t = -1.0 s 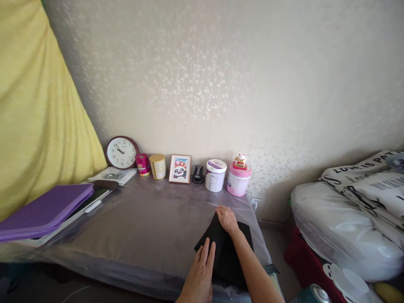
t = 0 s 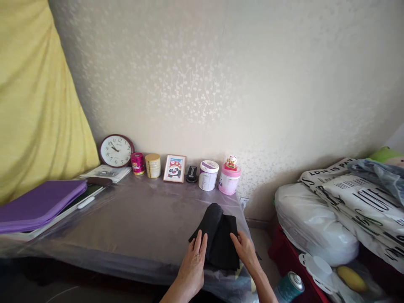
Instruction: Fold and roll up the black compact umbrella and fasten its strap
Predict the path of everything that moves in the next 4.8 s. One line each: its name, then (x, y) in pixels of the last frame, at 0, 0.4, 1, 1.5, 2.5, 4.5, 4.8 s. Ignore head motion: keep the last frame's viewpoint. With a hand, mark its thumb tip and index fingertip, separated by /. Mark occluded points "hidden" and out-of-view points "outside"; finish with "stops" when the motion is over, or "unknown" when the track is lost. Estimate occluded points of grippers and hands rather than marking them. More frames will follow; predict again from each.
left hand: (195, 269)/(206, 235) (194, 272)/(203, 235) (196, 270)/(201, 244) (208, 262)/(212, 240) (193, 267)/(203, 235) (194, 258)/(196, 232) (195, 262)/(194, 234)
right hand: (232, 234)/(232, 236) (221, 217)/(219, 218) (205, 216)/(206, 212) (201, 219)/(197, 223) (206, 210)/(202, 214) unknown

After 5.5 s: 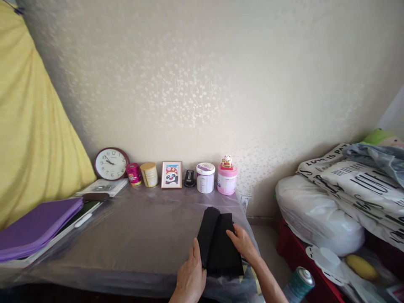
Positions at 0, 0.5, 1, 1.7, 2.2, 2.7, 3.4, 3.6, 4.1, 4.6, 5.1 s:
left hand: (198, 269)/(196, 239) (198, 271)/(197, 242) (195, 260)/(196, 252) (200, 266)/(206, 242) (199, 262)/(202, 241) (203, 263)/(201, 241) (193, 278)/(199, 241) (193, 280)/(199, 242) (192, 277)/(198, 252) (204, 262)/(207, 245) (201, 269)/(203, 242)
right hand: (227, 229)/(231, 234) (206, 220)/(206, 217) (199, 220)/(197, 227) (202, 224)/(198, 225) (205, 209)/(202, 212) (238, 225)/(234, 230) (225, 231)/(226, 233) (216, 220)/(214, 222) (201, 221)/(201, 217) (198, 224)/(194, 226) (199, 227)/(194, 229)

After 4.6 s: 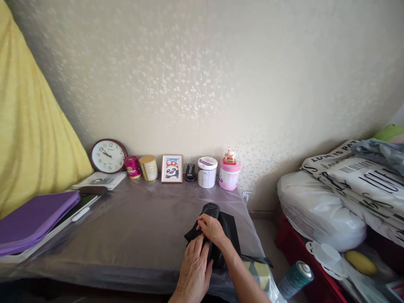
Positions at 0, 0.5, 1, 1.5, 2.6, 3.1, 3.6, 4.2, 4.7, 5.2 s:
left hand: (207, 260)/(210, 242) (203, 265)/(206, 238) (199, 275)/(205, 238) (199, 273)/(203, 236) (196, 278)/(204, 252) (197, 271)/(198, 242) (206, 256)/(208, 242) (204, 260)/(203, 236) stops
right hand: (201, 221)/(196, 222) (202, 224)/(197, 225) (207, 204)/(203, 207) (238, 221)/(235, 221) (207, 217)/(208, 212) (201, 218)/(199, 221) (199, 222)/(195, 230) (201, 224)/(197, 225) (203, 207)/(200, 210) (233, 215)/(229, 216)

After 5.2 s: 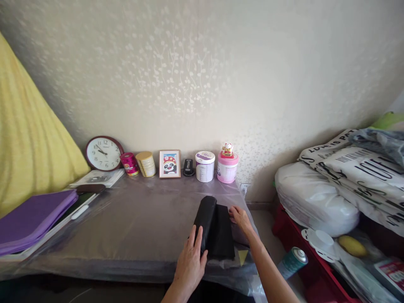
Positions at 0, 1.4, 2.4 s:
right hand: (231, 207)/(228, 208) (205, 211)/(207, 204) (199, 217)/(196, 215)

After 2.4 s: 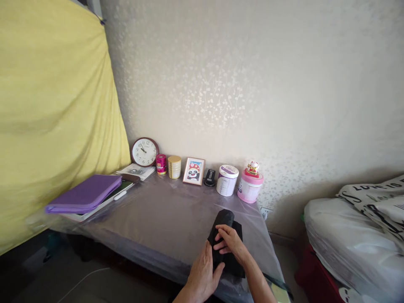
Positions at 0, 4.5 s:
left hand: (220, 264)/(212, 242) (228, 294)/(224, 260)
right hand: (218, 229)/(215, 227) (236, 226)/(231, 224)

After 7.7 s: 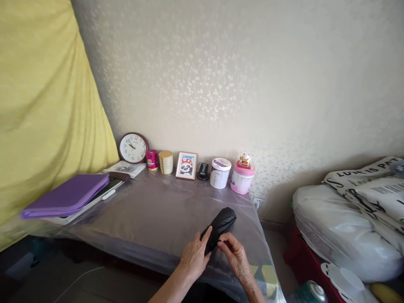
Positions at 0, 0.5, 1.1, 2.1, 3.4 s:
left hand: (205, 253)/(211, 227) (203, 256)/(213, 234) (200, 263)/(202, 233) (196, 263)/(205, 236) (182, 250)/(193, 221)
right hand: (219, 240)/(219, 241) (215, 224)/(214, 228) (224, 218)/(222, 218) (215, 227)/(213, 225) (247, 245)/(244, 243)

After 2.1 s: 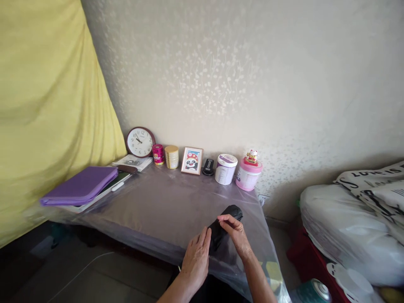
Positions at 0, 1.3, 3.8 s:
left hand: (201, 257)/(210, 231) (187, 243)/(198, 216) (209, 250)/(211, 228)
right hand: (221, 223)/(219, 221) (253, 242)/(249, 240) (265, 256)/(262, 257)

